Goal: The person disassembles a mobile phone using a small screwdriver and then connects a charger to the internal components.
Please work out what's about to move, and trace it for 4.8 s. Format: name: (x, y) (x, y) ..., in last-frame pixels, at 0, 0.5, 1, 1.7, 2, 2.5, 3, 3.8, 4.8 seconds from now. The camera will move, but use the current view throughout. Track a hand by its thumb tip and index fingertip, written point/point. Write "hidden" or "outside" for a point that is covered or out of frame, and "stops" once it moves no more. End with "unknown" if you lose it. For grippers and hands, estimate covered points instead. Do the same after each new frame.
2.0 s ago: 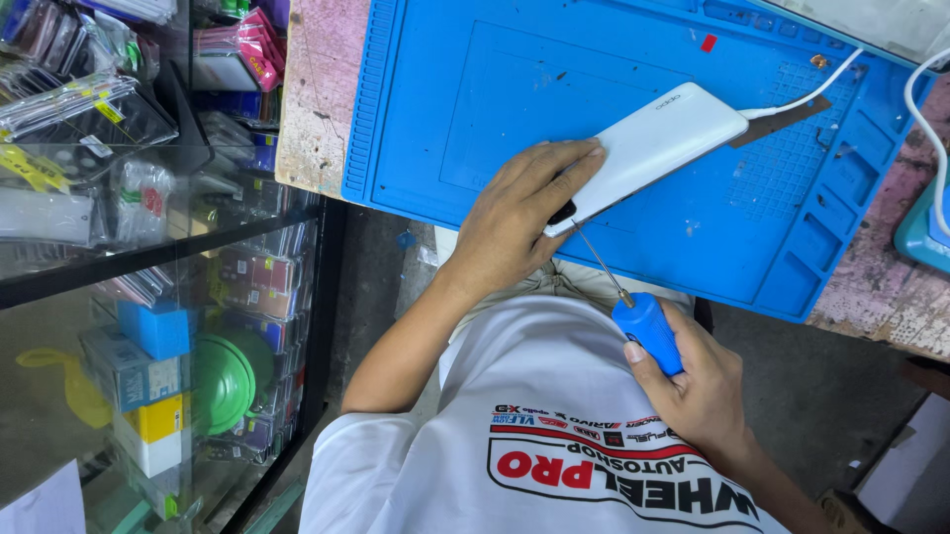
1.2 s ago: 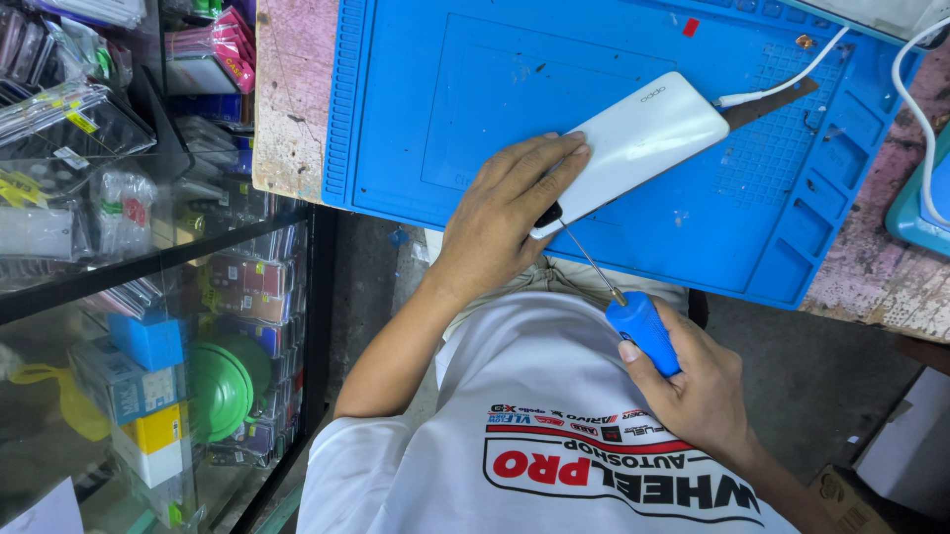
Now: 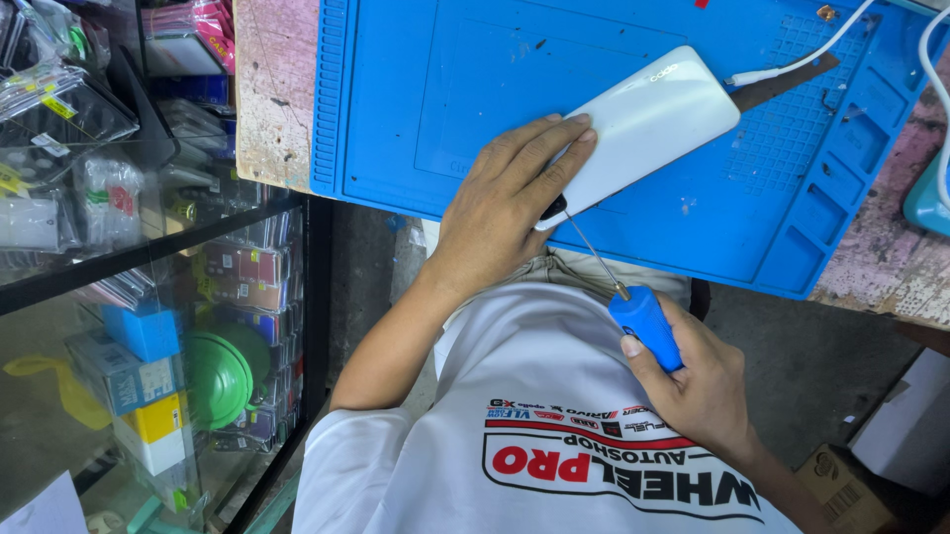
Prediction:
white Oppo smartphone: (629, 133) (631, 134) (632, 135) (635, 136) (635, 137) (639, 140) (624, 143) (614, 145) (626, 175)
blue electric screwdriver tool: (643, 323) (645, 325) (656, 320) (664, 318) (669, 317) (701, 310) (730, 294) (744, 286) (810, 285)
left hand: (560, 206)/(595, 135) (559, 207)/(597, 133) (564, 209)/(597, 135) (567, 210)/(598, 134) (563, 211)/(599, 135) (565, 210)/(600, 136) (557, 210)/(594, 139) (554, 213)/(584, 140) (565, 222)/(608, 170)
right hand: (628, 340)/(644, 295) (629, 342)/(646, 295) (641, 336)/(661, 291) (647, 330)/(672, 284) (653, 329)/(679, 279) (680, 320)/(711, 274) (706, 300)/(749, 257) (721, 294)/(766, 249) (790, 294)/(782, 248)

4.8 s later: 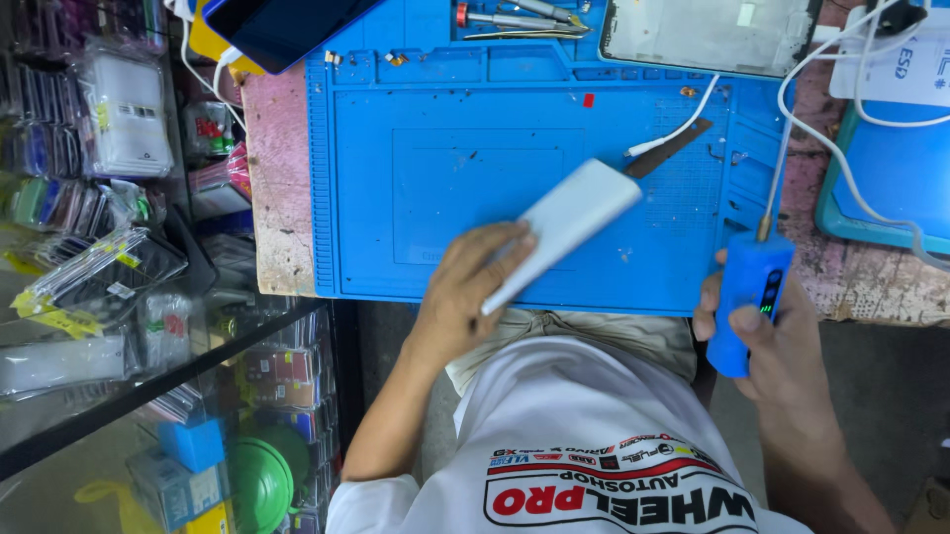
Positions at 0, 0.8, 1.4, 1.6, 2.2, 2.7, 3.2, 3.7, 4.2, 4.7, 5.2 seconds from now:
white Oppo smartphone: (555, 234) (541, 310) (419, 198) (427, 206) (420, 210) (421, 216) (466, 235) (474, 242) (476, 262) (479, 269) (481, 269)
blue electric screwdriver tool: (750, 294) (645, 249) (600, 349) (592, 345) (597, 347) (609, 345) (608, 361) (612, 345) (619, 335) (615, 329) (618, 320)
left hand: (518, 282)/(535, 235) (506, 446)/(454, 233) (351, 214)/(424, 152) (364, 227)/(440, 157) (361, 236)/(447, 175) (369, 237)/(438, 176) (452, 226)/(423, 157) (461, 236)/(433, 163) (462, 256)/(458, 176) (466, 261)/(478, 187) (468, 258)/(482, 187)
right hand: (730, 307)/(721, 263) (632, 270)/(611, 229) (593, 368)/(603, 311) (585, 362)/(594, 308) (587, 366)/(597, 312) (597, 361)/(608, 314) (599, 382)/(603, 331) (601, 361)/(609, 314) (607, 354)/(617, 304) (604, 347)/(615, 296) (605, 340)/(620, 289)

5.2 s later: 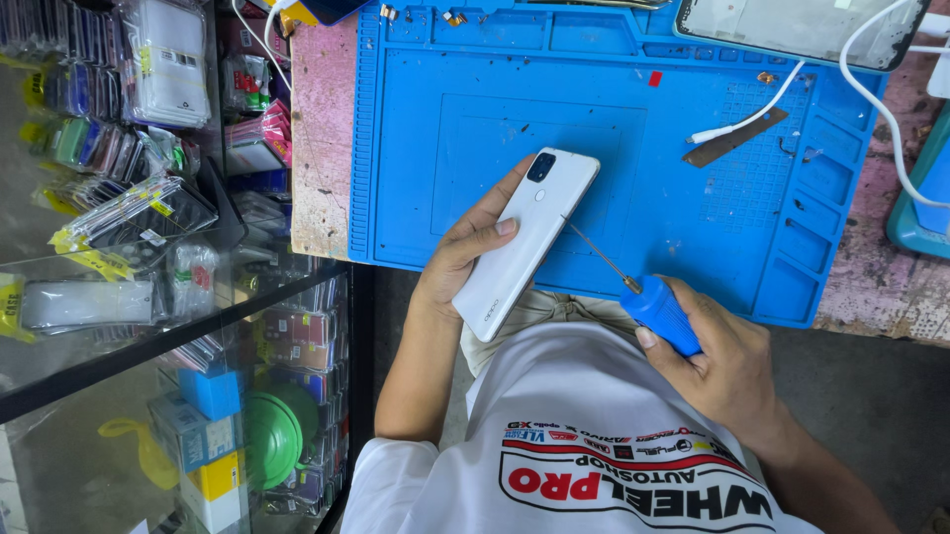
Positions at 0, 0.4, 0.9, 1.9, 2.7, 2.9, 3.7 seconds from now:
white Oppo smartphone: (525, 242) (529, 248) (523, 220) (524, 231) (599, 212) stops
blue electric screwdriver tool: (658, 311) (689, 296) (716, 289) (749, 273) (753, 290) (701, 322) (630, 338)
left hand: (515, 229)/(534, 161) (523, 245)/(528, 166) (517, 213)/(512, 189) (531, 195)/(524, 149) (635, 259)/(663, 195) (648, 233)/(659, 190) (572, 205)/(584, 207)
right hand: (641, 330)/(665, 279) (668, 313)/(692, 264) (696, 303)/(717, 257) (718, 289)/(736, 240) (724, 300)/(724, 250) (717, 320)/(659, 278) (656, 333)/(596, 306)

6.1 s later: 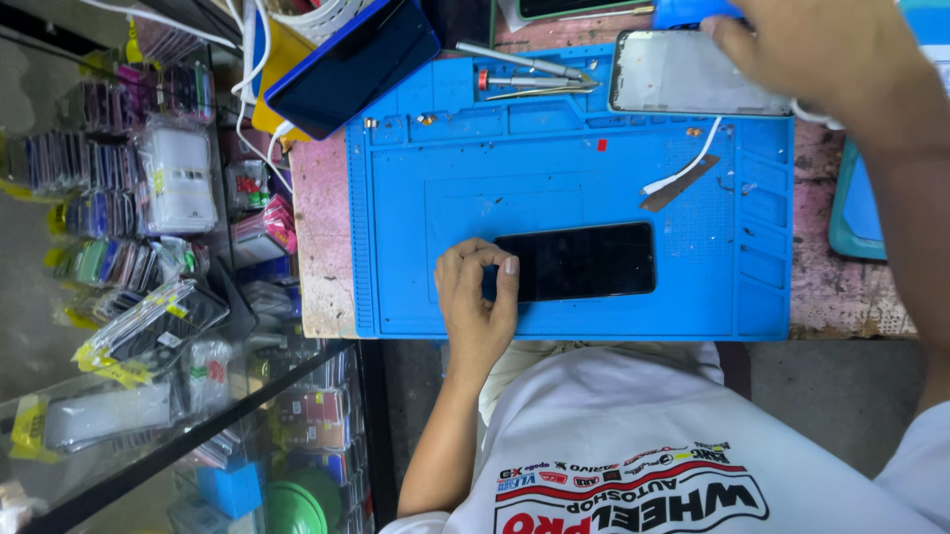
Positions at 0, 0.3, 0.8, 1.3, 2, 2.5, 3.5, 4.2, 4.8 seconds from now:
white Oppo smartphone: (567, 264) (564, 253) (601, 313) (602, 297) (704, 350) (640, 305) (541, 173) (562, 172) (553, 177)
blue electric screwdriver tool: (695, 12) (715, 4) stops
white charging cable: (698, 160) (698, 160) (698, 160) (698, 160) (698, 160) (698, 160) (656, 130) (659, 163) (643, 171)
left hand: (512, 259)/(506, 260) (543, 307)/(515, 231) (571, 334)/(596, 324) (574, 318)/(552, 234) (702, 136)/(750, 49) (634, 315)/(637, 298) (511, 193)/(537, 135) (516, 191)/(567, 127) (512, 192)/(561, 136)
right hand: (721, 33)/(742, 1) (628, 233)/(621, 170) (633, 332)/(608, 324) (649, 275)/(582, 277) (783, 338)/(663, 318) (688, 318)/(642, 293) (649, 130)/(651, 125) (637, 169)/(641, 160) (628, 175)/(646, 172)

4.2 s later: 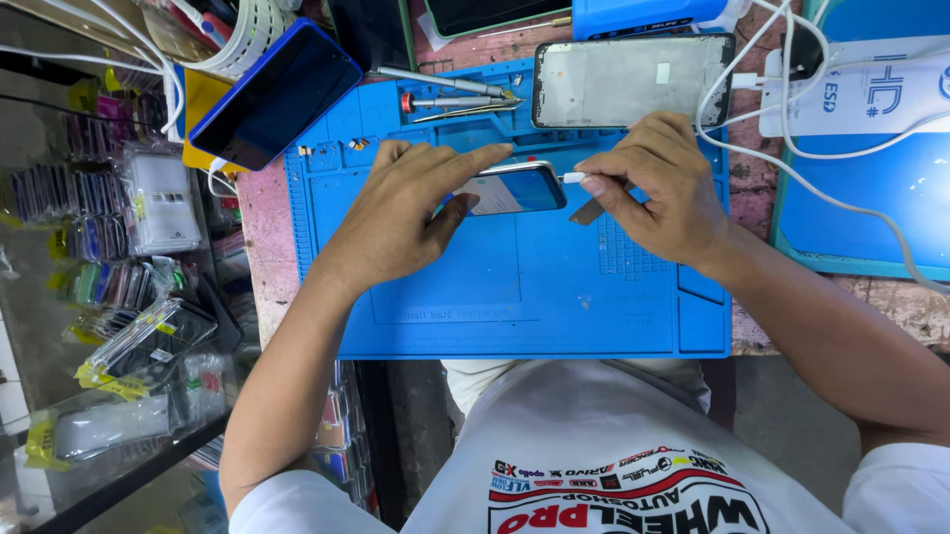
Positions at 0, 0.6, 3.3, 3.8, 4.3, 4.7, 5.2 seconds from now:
white Oppo smartphone: (490, 191) (486, 195) (552, 4) (553, 0) (542, 2) (534, 3) (534, 3)
phone in green case: (497, 13) (497, 13) hidden hidden (566, 18) (486, 176) (399, 319)
left hand: (467, 209)/(507, 146) (463, 210)/(502, 155) outside outside unknown

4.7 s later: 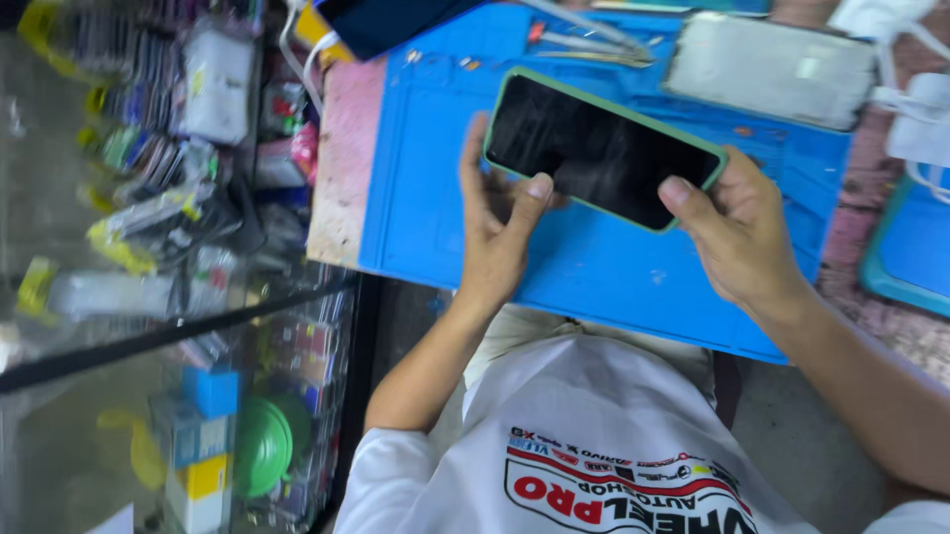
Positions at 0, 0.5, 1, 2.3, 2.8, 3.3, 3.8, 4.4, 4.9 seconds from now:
phone in green case: (604, 150) (491, 262) outside hidden hidden hidden hidden hidden hidden
screenless gray phone frame: (769, 71) (769, 71) (769, 71) (769, 71) (769, 71) (764, 83) (764, 115) (543, 200) (475, 221)
white charging cable: (900, 102) (900, 102) (900, 102) (900, 102) (900, 102) hidden hidden (736, 182) (785, 218)
left hand: (540, 186)/(474, 125) (418, 277)/(443, 265) outside outside unknown
right hand: (675, 185)/(668, 153) (578, 247)/(557, 203) (568, 324)/(559, 285) (567, 315)/(561, 266) (590, 320)/(595, 270) (703, 159)/(753, 51) (715, 188)/(779, 64) (779, 185)/(775, 142) (749, 238)/(768, 192)

